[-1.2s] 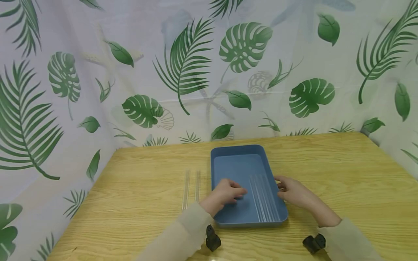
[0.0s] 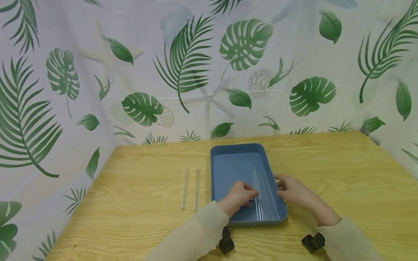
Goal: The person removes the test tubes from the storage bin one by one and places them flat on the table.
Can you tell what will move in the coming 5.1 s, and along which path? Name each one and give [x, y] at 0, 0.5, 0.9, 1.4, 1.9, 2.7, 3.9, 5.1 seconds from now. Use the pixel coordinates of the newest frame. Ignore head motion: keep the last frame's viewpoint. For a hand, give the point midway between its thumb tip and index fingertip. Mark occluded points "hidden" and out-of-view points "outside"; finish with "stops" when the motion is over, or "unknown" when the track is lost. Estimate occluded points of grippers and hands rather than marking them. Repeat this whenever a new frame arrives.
clear glass test tube: [257, 196] [258, 195] [256, 191] [253, 185] [248, 180] [236, 177] [175, 179] [172, 182]
left hand: [260, 188] [260, 190] [259, 185] [257, 179] [253, 175] [241, 172] [185, 171] [182, 175]

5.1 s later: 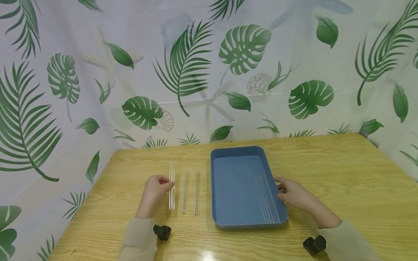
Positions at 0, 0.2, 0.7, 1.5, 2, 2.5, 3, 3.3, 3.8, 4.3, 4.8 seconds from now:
left hand: [182, 178] [182, 180] [183, 183] [184, 187] [184, 186] [184, 186] [183, 182] [184, 175] [192, 172] [211, 173] [229, 175]

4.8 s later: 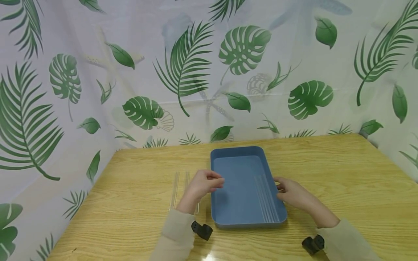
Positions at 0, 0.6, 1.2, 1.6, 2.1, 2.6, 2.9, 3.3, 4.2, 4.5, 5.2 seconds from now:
clear glass test tube: [261, 199] [261, 199] [261, 199] [261, 199] [261, 199] [261, 199] [261, 199] [263, 198] [263, 197] [260, 192] [239, 176]
left hand: [229, 175] [242, 181] [252, 184] [259, 184] [264, 191] [266, 192] [266, 191] [267, 192] [264, 192] [262, 186] [244, 173]

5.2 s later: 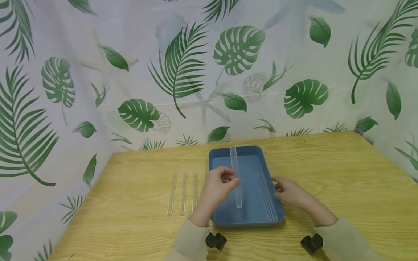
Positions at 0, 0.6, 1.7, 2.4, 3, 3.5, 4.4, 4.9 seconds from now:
clear glass test tube: [236, 177] [194, 179] [153, 181] [155, 188] [156, 190] [157, 192] stops
left hand: [242, 173] [202, 175] [164, 176] [166, 182] [168, 184] [167, 186] stops

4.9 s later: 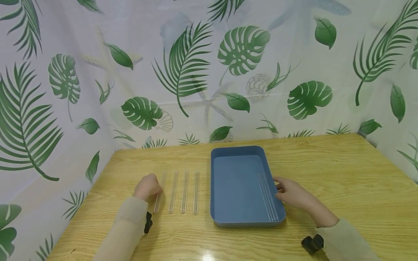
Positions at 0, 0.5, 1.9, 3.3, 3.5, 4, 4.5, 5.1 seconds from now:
left hand: [170, 187] [169, 188] [169, 183] [240, 180] [246, 184] [256, 185] [261, 187] [266, 188]

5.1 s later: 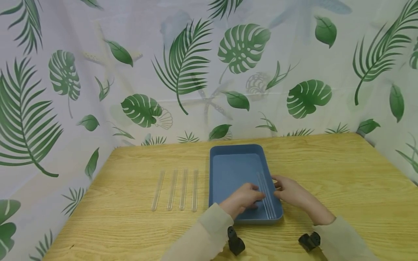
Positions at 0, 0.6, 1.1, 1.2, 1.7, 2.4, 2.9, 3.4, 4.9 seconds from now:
clear glass test tube: [264, 196] [267, 195] [267, 195] [267, 194] [267, 190] [264, 182] [260, 180] [242, 177] [144, 187]
left hand: [264, 186] [267, 188] [269, 190] [269, 190] [269, 188] [268, 181] [265, 177] [247, 173] [157, 180]

